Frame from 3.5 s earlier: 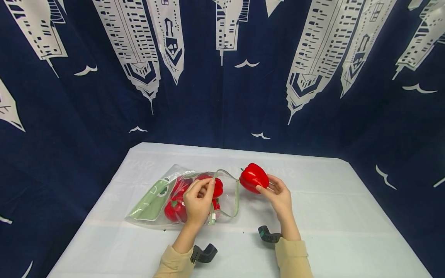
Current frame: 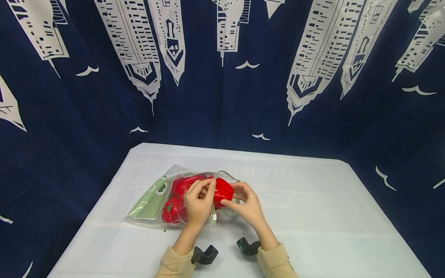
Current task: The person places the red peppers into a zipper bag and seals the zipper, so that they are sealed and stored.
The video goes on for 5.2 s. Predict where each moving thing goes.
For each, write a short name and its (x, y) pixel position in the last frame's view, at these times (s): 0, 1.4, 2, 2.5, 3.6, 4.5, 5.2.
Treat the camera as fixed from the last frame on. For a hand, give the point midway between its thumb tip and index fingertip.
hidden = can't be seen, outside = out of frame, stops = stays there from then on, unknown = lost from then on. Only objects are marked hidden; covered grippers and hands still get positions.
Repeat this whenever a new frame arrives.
clear zipper bag with green trim: (186, 198) (185, 198) (185, 198) (185, 198) (185, 198) (195, 197) (206, 196)
red bell pepper: (220, 193) (216, 192) (218, 190) (219, 190) (219, 190) (224, 188) (233, 186)
left hand: (219, 182) (216, 180) (216, 180) (215, 180) (216, 181) (217, 180) (226, 187)
right hand: (231, 193) (227, 194) (233, 192) (236, 189) (233, 193) (249, 183) (261, 179)

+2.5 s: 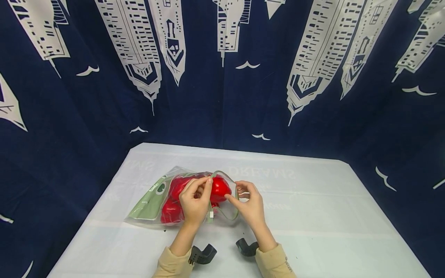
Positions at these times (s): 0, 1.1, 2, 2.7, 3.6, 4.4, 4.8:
clear zipper bag with green trim: (185, 198) (185, 198) (195, 197) (207, 196) (217, 194) (217, 190) (216, 190)
red bell pepper: (219, 189) (219, 189) (224, 188) (234, 186) (241, 183) (237, 184) (236, 184)
left hand: (216, 180) (216, 181) (217, 180) (227, 186) (231, 200) (212, 182) (209, 184)
right hand: (236, 189) (234, 193) (250, 183) (261, 179) (271, 177) stops

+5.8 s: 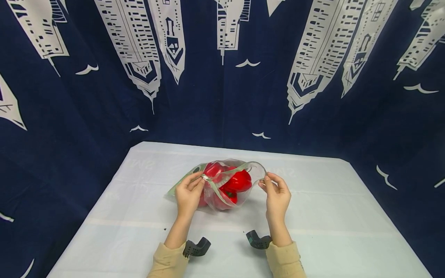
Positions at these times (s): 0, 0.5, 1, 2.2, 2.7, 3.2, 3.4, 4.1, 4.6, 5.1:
red bell pepper: (239, 181) (240, 181) (240, 181) (238, 176) (236, 178) (238, 186) (240, 189) (245, 193) stops
left hand: (207, 177) (211, 178) (214, 178) (190, 170) (196, 171) (208, 176) (213, 178) (228, 186) stops
right hand: (271, 175) (271, 176) (272, 175) (278, 175) (279, 176) (269, 175) (262, 177) (239, 186) (236, 188) (235, 189)

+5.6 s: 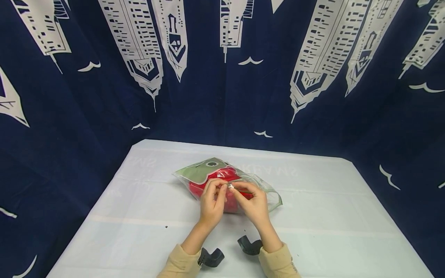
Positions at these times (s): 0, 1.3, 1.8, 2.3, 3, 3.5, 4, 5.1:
clear zipper bag with green trim: (225, 185) (221, 182) (219, 182) (217, 180) (212, 179) (213, 179) (216, 180) (218, 183)
red bell pepper: (245, 194) (239, 188) (236, 185) (234, 181) (230, 180) (231, 180) (234, 181) (241, 188)
left hand: (231, 185) (201, 173) (194, 171) (185, 169) (177, 168) (182, 169) (191, 171) (197, 174)
right hand: (236, 188) (244, 185) (250, 184) (261, 181) (269, 179) (269, 178) (273, 178) (275, 179)

